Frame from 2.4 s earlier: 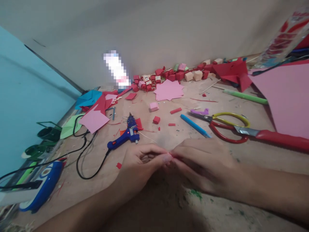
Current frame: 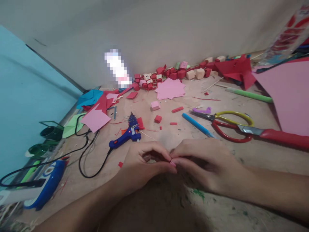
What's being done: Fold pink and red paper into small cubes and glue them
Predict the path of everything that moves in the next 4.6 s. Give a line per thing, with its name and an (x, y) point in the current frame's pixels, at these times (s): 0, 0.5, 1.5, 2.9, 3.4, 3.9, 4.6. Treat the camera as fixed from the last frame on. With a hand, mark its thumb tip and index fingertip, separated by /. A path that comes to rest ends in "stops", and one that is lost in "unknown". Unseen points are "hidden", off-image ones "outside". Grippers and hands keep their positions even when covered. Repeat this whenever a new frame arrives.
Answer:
small folded pink paper strip: (172, 162) (172, 160) (170, 158) (168, 152) (170, 154) (170, 152) (168, 143)
left hand: (178, 170)/(174, 162) (175, 162)/(173, 160) (173, 162)/(166, 156) (171, 158)/(170, 152) (171, 156)/(173, 155) (169, 151)/(172, 153) (166, 148)/(166, 146)
right hand: (175, 160)/(171, 164) (173, 157)/(170, 161) (173, 157)/(174, 165) (168, 159)/(169, 159) (170, 156)/(170, 162) (168, 156)/(169, 154) (172, 138)/(175, 141)

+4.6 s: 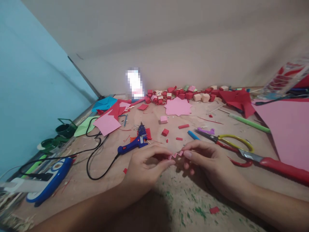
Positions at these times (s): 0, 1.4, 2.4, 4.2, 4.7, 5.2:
small folded pink paper strip: (176, 155) (177, 166) hidden hidden hidden (180, 163)
left hand: (173, 160)/(174, 158) (174, 165)/(182, 167) (179, 171)/(180, 168) (181, 174)/(185, 172) (180, 175)/(181, 173) (183, 171)/(185, 165)
right hand: (181, 152)/(182, 155) (173, 168)/(175, 173) (171, 179)/(177, 178) unknown

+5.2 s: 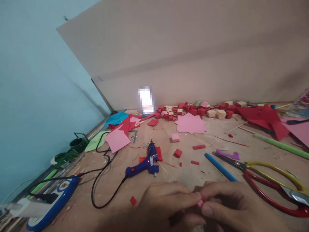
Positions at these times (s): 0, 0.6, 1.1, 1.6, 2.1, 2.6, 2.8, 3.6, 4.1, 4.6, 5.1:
small folded pink paper strip: (200, 203) (195, 204) (198, 204) (199, 185) (200, 192) (204, 190) (203, 184) (202, 173) (201, 175) stops
blue hot glue gun: (146, 164) (146, 164) (146, 164) (146, 164) (147, 165) (141, 158) (137, 152) (153, 177) stops
left hand: (206, 217)/(207, 206) (189, 205)/(199, 206) (196, 208)/(201, 207) (168, 171)/(177, 167) (143, 173)/(146, 156) unknown
right hand: (195, 207)/(192, 212) (192, 209)/(191, 204) (200, 212)/(195, 205) (198, 182)/(192, 178) (199, 187)/(194, 191) (200, 187)/(195, 188) (203, 181)/(195, 180) (204, 171)/(194, 169) (202, 173)/(194, 170) (201, 174)/(194, 172) (200, 174)/(194, 171)

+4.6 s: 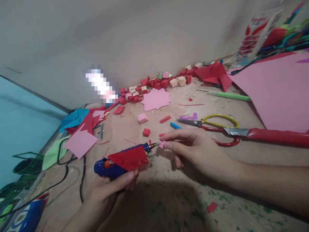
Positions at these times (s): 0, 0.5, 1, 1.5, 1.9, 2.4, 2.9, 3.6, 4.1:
small folded pink paper strip: (161, 145) (162, 145) (163, 143) (162, 141) (165, 138) (168, 136) (164, 140) (158, 149) (151, 175)
blue hot glue gun: (120, 162) (120, 162) (123, 165) (102, 153) (102, 147) (101, 153) stops
pink paper cube: (142, 118) (142, 118) (142, 118) (142, 118) (142, 118) (143, 117) (156, 174) (153, 174) (157, 175)
left hand: (135, 168)/(132, 172) (136, 169)/(133, 175) (138, 171)/(132, 176) (120, 153)/(115, 161) (104, 154)/(106, 148) (147, 119)/(147, 116) (166, 181)/(161, 159) (154, 185)/(154, 167) (162, 189)/(156, 169)
right hand: (160, 143)/(157, 144) (160, 144)/(157, 143) (161, 142)/(158, 142) (161, 138)/(159, 140) (163, 137)/(167, 139) (167, 136)/(167, 134) (172, 136)/(168, 137) (165, 147)/(161, 149) (165, 170)/(154, 176)

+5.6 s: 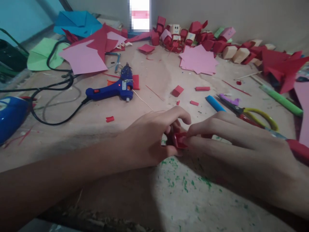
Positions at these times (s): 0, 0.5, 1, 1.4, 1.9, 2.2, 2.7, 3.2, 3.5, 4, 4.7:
pink paper cube: (180, 139) (177, 139) (179, 140) (181, 140) (184, 140) (186, 141) stops
left hand: (177, 148)/(188, 129) (177, 148)/(188, 126) (179, 150)/(189, 125) (177, 150)/(194, 116) (175, 148)/(194, 114) (175, 148)/(195, 116) (180, 151)/(194, 117) (176, 150)/(193, 120) (177, 149)/(195, 119) (181, 150)/(195, 117) (182, 151)/(195, 113)

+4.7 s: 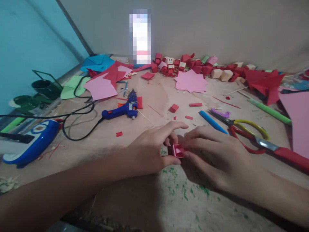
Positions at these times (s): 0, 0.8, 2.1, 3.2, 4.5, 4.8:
blue hot glue gun: (125, 109) (125, 109) (125, 109) (125, 109) (128, 108) (127, 102)
pink paper cube: (178, 151) (182, 151) (191, 154) (191, 154) (204, 139) (206, 141)
left hand: (179, 160)/(187, 127) (181, 164)/(187, 129) (182, 145)/(185, 148) (186, 153)/(188, 154) (131, 111)/(133, 103) (128, 109)/(127, 105)
right hand: (188, 153)/(178, 154) (189, 148)/(182, 151) (188, 150)/(188, 150) (187, 162)/(187, 157) (208, 130)/(202, 132) (211, 131)/(204, 134)

